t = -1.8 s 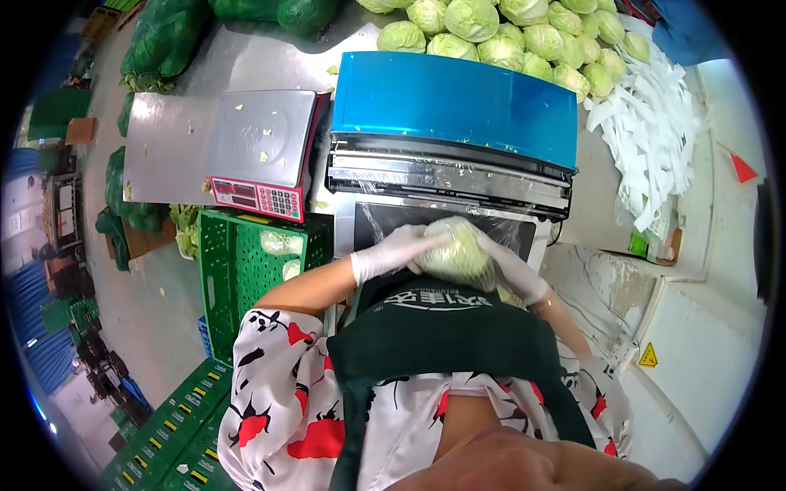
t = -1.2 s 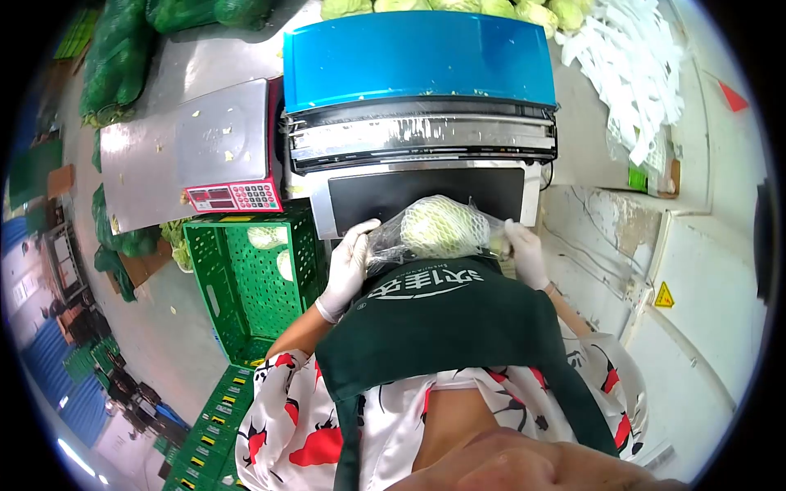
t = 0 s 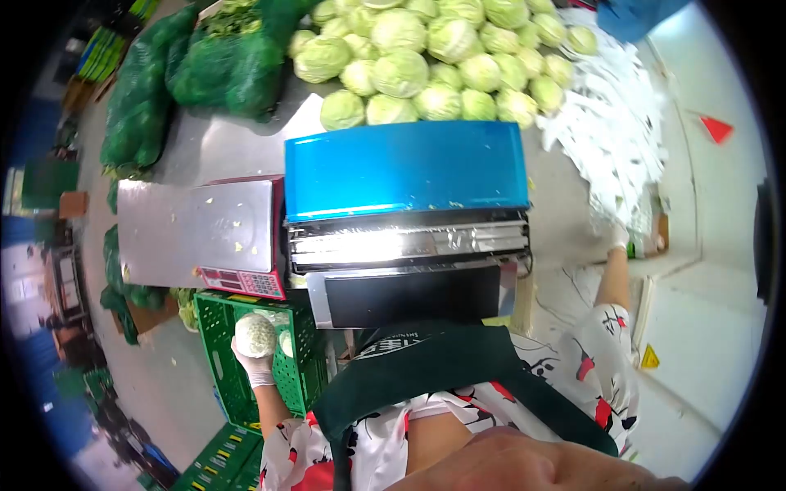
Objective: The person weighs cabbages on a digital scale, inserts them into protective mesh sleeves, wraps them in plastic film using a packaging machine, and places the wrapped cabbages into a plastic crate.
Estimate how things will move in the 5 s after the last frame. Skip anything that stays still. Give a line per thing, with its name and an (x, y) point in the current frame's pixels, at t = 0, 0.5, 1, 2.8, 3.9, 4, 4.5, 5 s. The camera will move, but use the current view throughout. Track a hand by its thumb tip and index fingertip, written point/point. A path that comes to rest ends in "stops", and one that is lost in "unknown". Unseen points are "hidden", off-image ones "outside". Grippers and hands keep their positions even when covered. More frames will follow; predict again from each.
wrapped cabbage: (254, 335) hidden hidden hidden (267, 399) stops
green cabbage: (400, 72) (400, 72) (390, 69) (212, 260) (227, 236) (231, 252) (334, 197) (409, 180)
white mesh sleeve: hidden hidden (597, 117) (364, 339) (227, 220) (235, 239) (342, 201) (408, 176)
left hand: (240, 333)/(247, 317) (304, 142)/(279, 114) (406, 77)/(371, 56) (288, 296)/(304, 278) (212, 242)/(221, 228) (217, 245)/(226, 228) (304, 177)/(332, 158) (313, 193)/(296, 171)
right hand: (608, 221)/(612, 214) (625, 161)/(631, 152) (658, 153)/(663, 147) (353, 301)/(330, 307) (228, 199)/(242, 200) (224, 216)/(237, 215) (393, 154)/(384, 139) (447, 203)/(477, 177)

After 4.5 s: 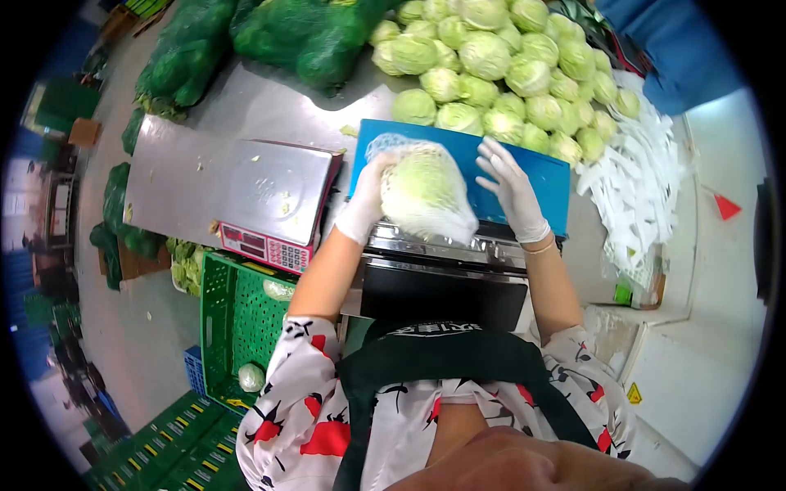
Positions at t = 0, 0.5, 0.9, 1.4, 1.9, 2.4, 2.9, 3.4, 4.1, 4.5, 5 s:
green cabbage: (421, 187) (484, 191) (484, 191) (484, 191) (478, 279) (440, 311) (424, 329) (427, 351) (235, 352) stops
green cabbage: (411, 53) (411, 53) (411, 53) (411, 53) (411, 53) (411, 53) (411, 53) (411, 53) (411, 53) (411, 53) (394, 61)
white mesh sleeve: (424, 193) (484, 187) (484, 187) (484, 187) (478, 279) (440, 311) (424, 329) (427, 351) hidden hidden hidden
left hand: (399, 159)/(428, 150) (392, 177)/(380, 152) (374, 231)/(362, 207) (460, 225)/(444, 136) (469, 282)/(460, 252) (413, 327)/(418, 314) (398, 335)/(402, 339) (416, 308)/(418, 276) (227, 293)/(230, 292) (378, 69)/(359, 69) (402, 48)/(392, 53)
right hand: (490, 164)/(475, 148) (512, 220)/(538, 204) (518, 253)/(522, 241) (537, 231)/(552, 171) (499, 284)/(487, 269) (471, 324)/(462, 321) (460, 339)/(457, 340) (411, 337)/(399, 328) (488, 259)/(481, 252) (594, 195)/(596, 187) (596, 185)/(597, 172)

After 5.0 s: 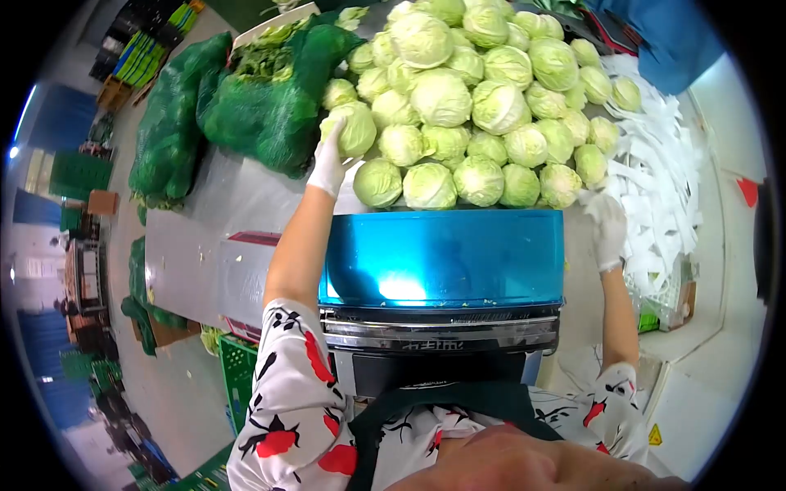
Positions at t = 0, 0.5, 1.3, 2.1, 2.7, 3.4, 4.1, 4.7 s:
green cabbage: (350, 128) (253, 284) (235, 307) (235, 307) (278, 343) (422, 365) (422, 365) (441, 322)
white mesh sleeve: hidden (594, 225) (233, 428) (226, 312) (250, 359) (421, 363) (421, 363) (439, 327)
left hand: (342, 122)/(339, 125) (265, 298)/(231, 267) (250, 388)/(262, 383) (229, 299)/(238, 291) (266, 317)/(282, 295) (352, 275)/(344, 243) (336, 426)/(346, 408) (430, 322)/(427, 287)
right hand: (600, 219)/(601, 203) (641, 211)/(646, 185) (296, 390)/(294, 381) (257, 250)/(274, 244) (309, 272)/(307, 266) (469, 312)/(502, 277) (544, 435)/(538, 427) (461, 331)/(461, 291)

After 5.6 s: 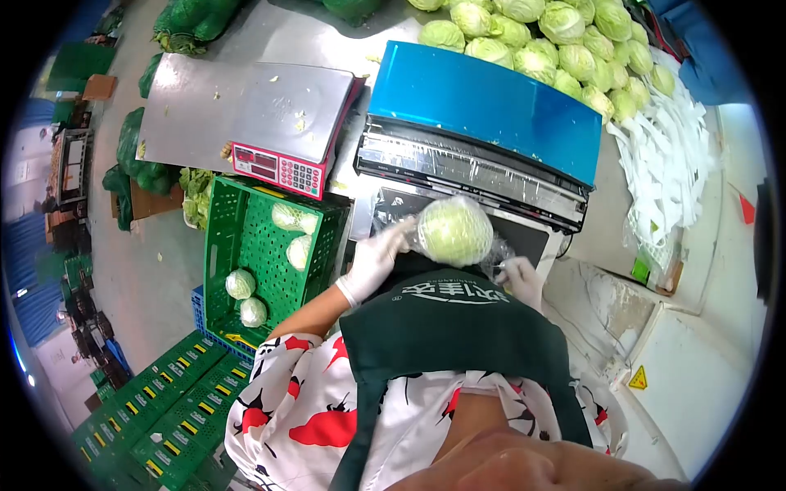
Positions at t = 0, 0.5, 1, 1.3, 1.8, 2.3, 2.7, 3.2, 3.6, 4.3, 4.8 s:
green cabbage: (454, 231) (452, 270) (431, 287) (366, 256) (249, 203) stops
green cabbage: (441, 37) (441, 37) (441, 37) (441, 37) (441, 37) (443, 41) (366, 21) (286, 90) (278, 90) stops
white mesh sleeve: (454, 231) (448, 269) (397, 295) (349, 260) hidden hidden hidden hidden hidden hidden hidden
white mesh sleeve: hidden hidden hidden hidden hidden hidden hidden (686, 114) (497, 144) (439, 143) (373, 138)
left hand: (402, 237)/(412, 223) (426, 281)/(425, 272) (398, 241)/(431, 216) (314, 235)/(345, 224) (229, 173)/(229, 170) (465, 38)/(448, 23) (379, 13)/(361, 9) (295, 82)/(263, 68) (354, 125)/(329, 72) (343, 148)/(354, 122) (299, 148)/(318, 145)
right hand: (512, 261)/(508, 262) (447, 275)/(442, 267) (418, 249)/(409, 234) (470, 200)/(464, 181) (569, 168)/(565, 159) (627, 129)/(636, 119) (668, 126)/(678, 118) (646, 90)/(639, 77) (423, 107)/(418, 100) (379, 116)/(382, 108) (407, 117)/(381, 117)

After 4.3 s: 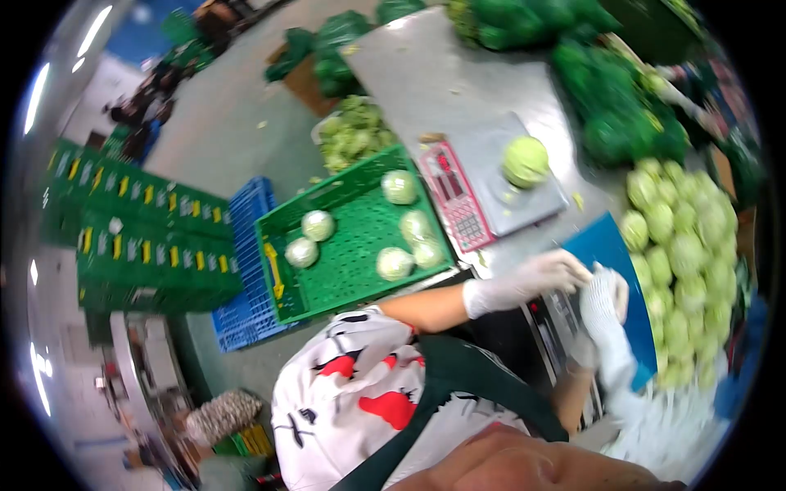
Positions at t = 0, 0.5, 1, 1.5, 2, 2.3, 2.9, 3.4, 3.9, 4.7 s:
green cabbage: (526, 162) (526, 162) (526, 162) (526, 162) (538, 239) (610, 268) (626, 331) (626, 331) (631, 324) (518, 373)
white mesh sleeve: (608, 331) (580, 288) (558, 256) (526, 162) (555, 239) (607, 259) (625, 330) (625, 330) (631, 325) (522, 375)
left hand: (571, 281)/(585, 271) (553, 251)/(556, 258) (522, 232)/(542, 240) (501, 144)/(497, 143) (536, 202)/(563, 212) (610, 236)/(623, 243) (582, 262)/(592, 235) (567, 349)/(566, 353) (610, 340)/(640, 296) (512, 363)/(506, 364)
right hand: (592, 279)/(597, 275) (595, 289)/(581, 271) (606, 261)/(592, 245) (560, 150)/(549, 157) (586, 216)/(578, 218) (640, 294)/(637, 282) (613, 386)/(628, 397) (592, 442)/(594, 437) (615, 348)/(647, 323) (531, 399)/(522, 387)

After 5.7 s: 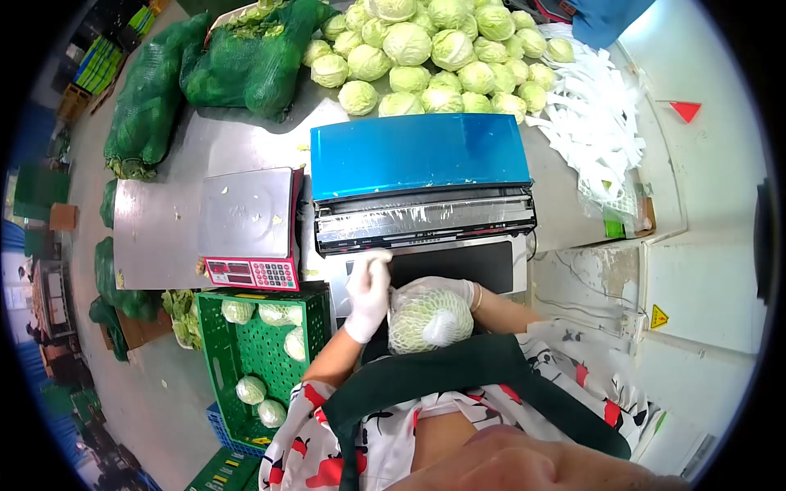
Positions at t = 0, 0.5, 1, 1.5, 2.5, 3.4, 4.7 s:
green cabbage: (431, 319) (321, 305) (308, 419) stops
green cabbage: (357, 97) (357, 97) (357, 97) (357, 97) (253, 224) (252, 205) (212, 347)
green cabbage: (531, 96) (531, 96) (531, 96) (529, 89) (352, 99) (398, 105) (249, 206)
white mesh sleeve: (431, 319) (317, 305) hidden hidden hidden hidden hidden
left hand: (392, 268)/(394, 257) (293, 294)/(312, 280) (201, 280)/(198, 280) (358, 91)/(358, 77) (252, 205)/(214, 213) (258, 206)/(215, 195) (191, 362)/(181, 363)
right hand: (414, 304)/(399, 307) (463, 214)/(458, 205) (540, 107)/(544, 104) (523, 98)/(539, 84) (344, 109)/(347, 75) (404, 86)/(387, 85) (235, 221)/(241, 185)

